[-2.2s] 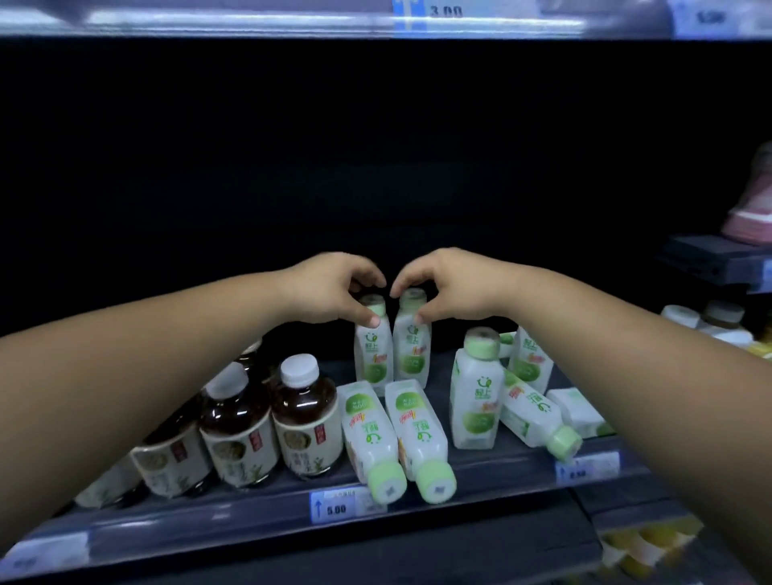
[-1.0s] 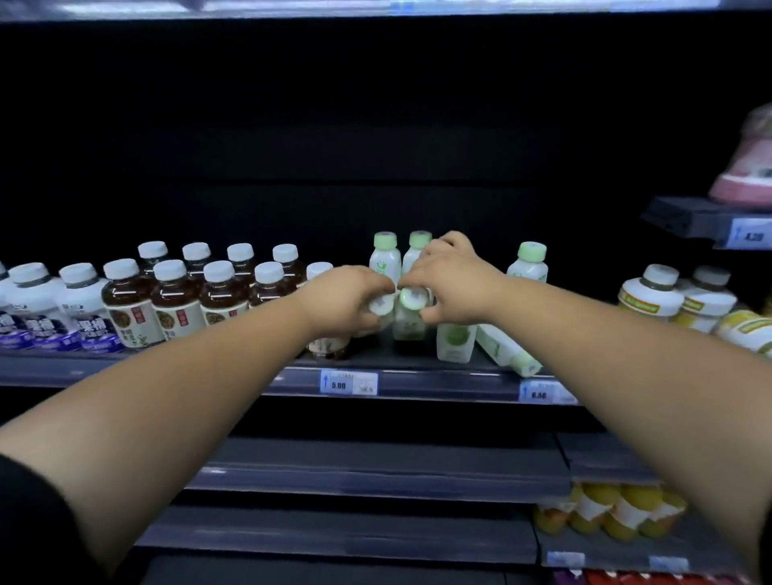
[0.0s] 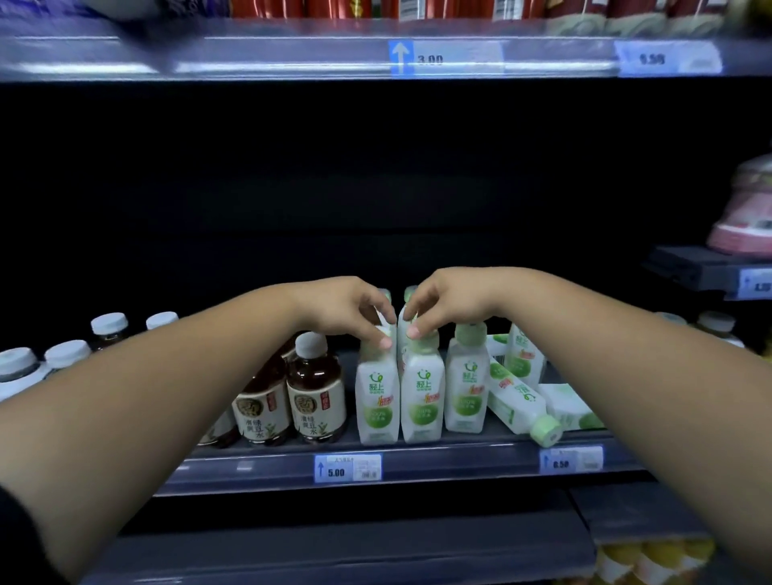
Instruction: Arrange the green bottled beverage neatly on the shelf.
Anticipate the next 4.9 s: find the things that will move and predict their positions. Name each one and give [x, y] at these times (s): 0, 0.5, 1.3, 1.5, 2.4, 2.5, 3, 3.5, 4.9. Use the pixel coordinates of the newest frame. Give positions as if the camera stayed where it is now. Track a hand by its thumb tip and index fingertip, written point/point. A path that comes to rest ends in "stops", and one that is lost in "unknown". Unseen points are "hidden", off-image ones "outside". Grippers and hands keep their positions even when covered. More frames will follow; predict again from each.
white bottle with green cap: [384, 302] [378, 320] stops
white bottle with green cap: [467, 381] [467, 381] [467, 381] [467, 381] [472, 379] [470, 377] [466, 376] [463, 371] [485, 345]
white bottle with green cap: [519, 404] [519, 404] [519, 404] [519, 404] [505, 394] [506, 394] [512, 378] [516, 382] [459, 387]
white bottle with green cap: [523, 356] [523, 356] [523, 356] [523, 356] [523, 356] [523, 356] [523, 356] hidden [536, 346]
left hand: [390, 345]/[396, 323] [381, 307]/[390, 281] [390, 321]/[391, 312] [410, 310]/[411, 298] [478, 353]/[483, 328] [477, 351]/[482, 327] [477, 344]/[482, 314] [472, 338]/[480, 311] [495, 317]/[484, 296]
right hand: [406, 336]/[402, 323] [407, 302]/[400, 283] [411, 325]/[394, 314] [425, 316]/[410, 299] [538, 437]/[556, 409] [534, 439]/[558, 410] [542, 386]/[564, 346] [513, 345]/[499, 320] [535, 293]/[527, 271]

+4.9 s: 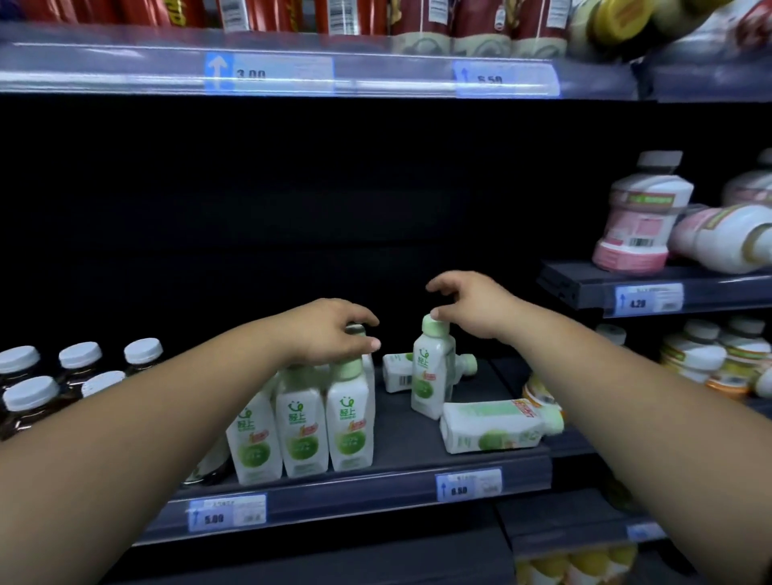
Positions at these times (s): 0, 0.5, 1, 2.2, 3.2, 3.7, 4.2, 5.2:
white bottle with green cap: [365, 368] [365, 368] hidden hidden [345, 339] [349, 338] [353, 336] hidden
white bottle with green cap: [432, 368] [398, 379] [398, 377] [382, 380] [379, 341] [393, 339] [408, 338] [408, 338]
white bottle with green cap: [408, 372] [408, 372] [430, 369] [414, 382] [394, 412] stops
white bottle with green cap: [497, 426] [497, 426] [497, 426] [497, 426] [497, 426] [490, 422] [470, 414] [437, 402]
left hand: [380, 341]/[379, 317] [377, 346]/[381, 324] [389, 343]/[404, 320] [373, 324]/[384, 323] [355, 334]/[357, 328] [451, 364]/[446, 333] [447, 363]/[442, 334] [404, 333]/[395, 317]
right hand: [429, 313]/[424, 289] [389, 336]/[385, 330] [452, 374]/[446, 345] [423, 339]/[402, 311] [381, 331]/[377, 325] [509, 423]/[485, 377] [517, 425]/[500, 381] [416, 383]/[432, 354]

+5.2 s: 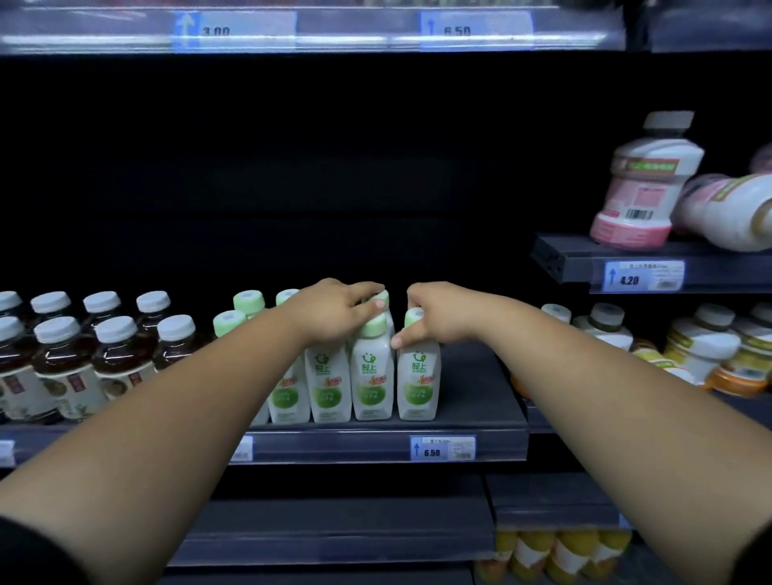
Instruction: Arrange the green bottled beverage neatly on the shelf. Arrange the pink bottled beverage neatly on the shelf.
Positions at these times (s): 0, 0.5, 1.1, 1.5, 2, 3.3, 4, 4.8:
white bottle with green cap: [382, 305] [382, 305] [369, 302] [361, 307] hidden [374, 305] stops
white bottle with green cap: [372, 372] [372, 371] [373, 350] stops
pink and white bottle: [730, 211] [730, 211] [730, 211] [730, 211] [730, 211] [730, 211] [730, 211] [725, 182]
left hand: [383, 299]/[381, 284] [380, 340]/[387, 309] [335, 310]/[335, 286] [277, 294]/[289, 278] [301, 350]/[310, 286] [636, 387]/[621, 291] [621, 290]/[615, 223] [658, 217]/[601, 161]
right hand: [389, 346]/[411, 321] [401, 333]/[404, 332] [361, 296]/[360, 280] [354, 307]/[356, 303] [299, 308]/[324, 282] [673, 372]/[660, 312] [735, 256]/[737, 201] [757, 150]/[762, 113]

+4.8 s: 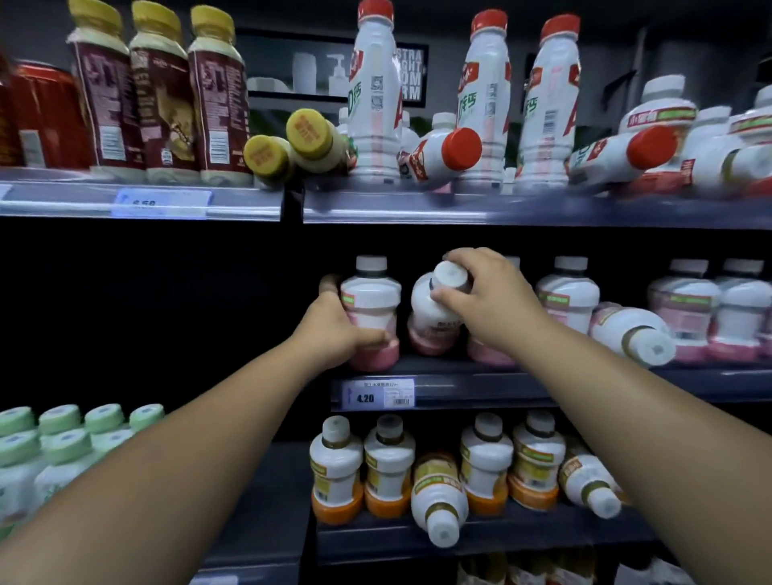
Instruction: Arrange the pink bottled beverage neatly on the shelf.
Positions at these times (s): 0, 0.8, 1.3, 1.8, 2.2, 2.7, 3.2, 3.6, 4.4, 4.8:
pink and white bottle: [370, 312] [346, 311] [344, 310] [334, 313] stops
pink and white bottle: [437, 310] [407, 311] [403, 309] [414, 313] stops
pink and white bottle: [495, 338] [495, 338] [495, 338] [495, 338] [489, 312] [466, 313] [463, 312] [484, 312] stops
pink and white bottle: [567, 298] [567, 298] [567, 298] [567, 298] [567, 298] [567, 298] [567, 298] [567, 298] [576, 313] [566, 314]
pink and white bottle: [631, 333] [631, 333] [631, 333] [631, 333] [631, 333] [631, 333] [631, 333] [631, 333] [647, 324] [622, 311]
left hand: [389, 339]/[349, 288] [371, 356]/[335, 301] [376, 358]/[328, 294] [433, 344]/[416, 267] [430, 348]/[412, 281] [425, 348]/[413, 280] [408, 341]/[410, 274] [445, 354]/[447, 291] [612, 305]/[539, 272] [586, 302]/[533, 277]
right hand: [432, 290]/[441, 260] [384, 341]/[426, 284] [376, 353]/[424, 268] [465, 345]/[511, 272] [455, 347]/[513, 273] [446, 349]/[503, 278] [435, 350]/[494, 293] [482, 349]/[517, 281] [638, 343]/[647, 301] [614, 324]/[619, 266]

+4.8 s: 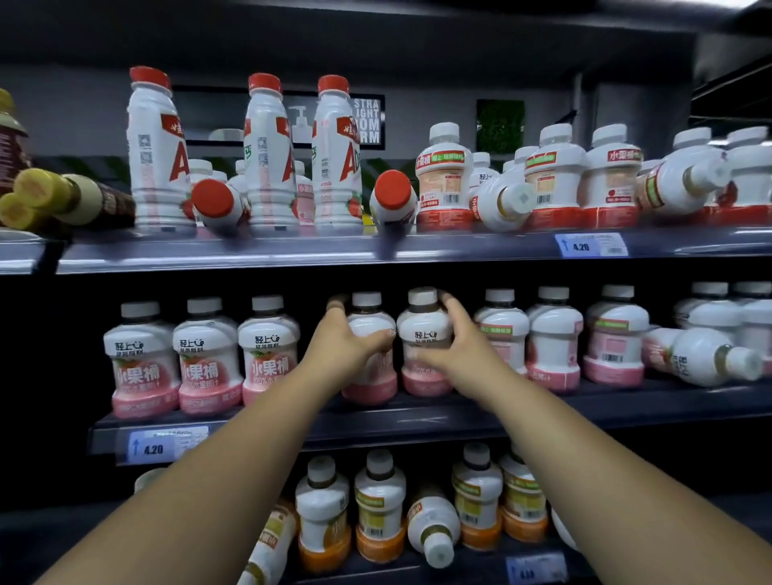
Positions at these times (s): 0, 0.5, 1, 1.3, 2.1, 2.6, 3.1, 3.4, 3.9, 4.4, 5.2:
pink and white bottle: [369, 349] [366, 349] [354, 350] [327, 351] [348, 350] stops
pink and white bottle: [425, 343] [422, 345] [411, 346] [384, 347] [398, 346] stops
pink and white bottle: [502, 330] [502, 330] [502, 330] [502, 330] [502, 330] [501, 338] [485, 341] [484, 341] [487, 340] [472, 342] [443, 340]
pink and white bottle: [554, 339] [554, 339] [554, 339] [554, 339] [554, 339] [554, 336] [545, 336] [551, 336] [552, 336] [523, 338] [502, 336]
left hand: [393, 335]/[351, 312] [382, 371]/[346, 316] [315, 356]/[321, 304] [314, 400]/[315, 323] [465, 407]/[465, 339] [544, 369]/[477, 306] [527, 372]/[450, 310] [527, 376]/[455, 310] [527, 372]/[463, 308] [497, 380]/[460, 308] [492, 405]/[487, 344]
right hand: [405, 357]/[432, 298] [402, 386]/[446, 306] [392, 386]/[433, 306] [362, 391]/[408, 308] [478, 400]/[488, 328] [542, 376]/[562, 305] [523, 373]/[572, 303] [528, 372]/[583, 298] [533, 373]/[582, 301] [509, 378]/[540, 303] [526, 381]/[554, 314]

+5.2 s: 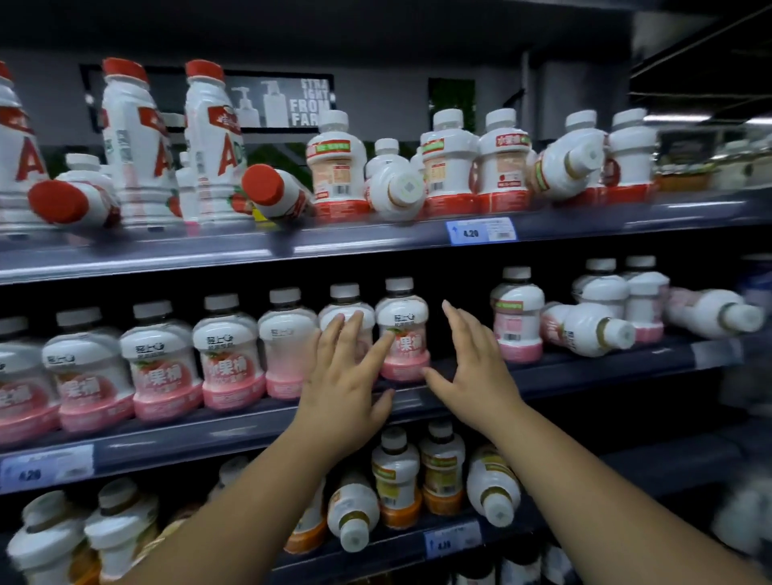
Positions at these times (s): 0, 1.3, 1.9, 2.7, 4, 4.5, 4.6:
pink and white bottle: [517, 316] [473, 320] [452, 324] stops
pink and white bottle: [584, 328] [584, 328] [584, 328] [584, 328] [506, 316] [499, 319] [497, 319]
left hand: [389, 393]/[384, 334] [463, 350]/[462, 305] [400, 347]/[390, 307] [458, 329]/[436, 291] [471, 331]/[479, 284] stops
right hand: [423, 367]/[447, 299] [476, 353]/[502, 293] [439, 364]/[469, 309] [478, 351]/[491, 284] [507, 309]/[505, 268] [509, 310]/[496, 269] [500, 308]/[493, 269]

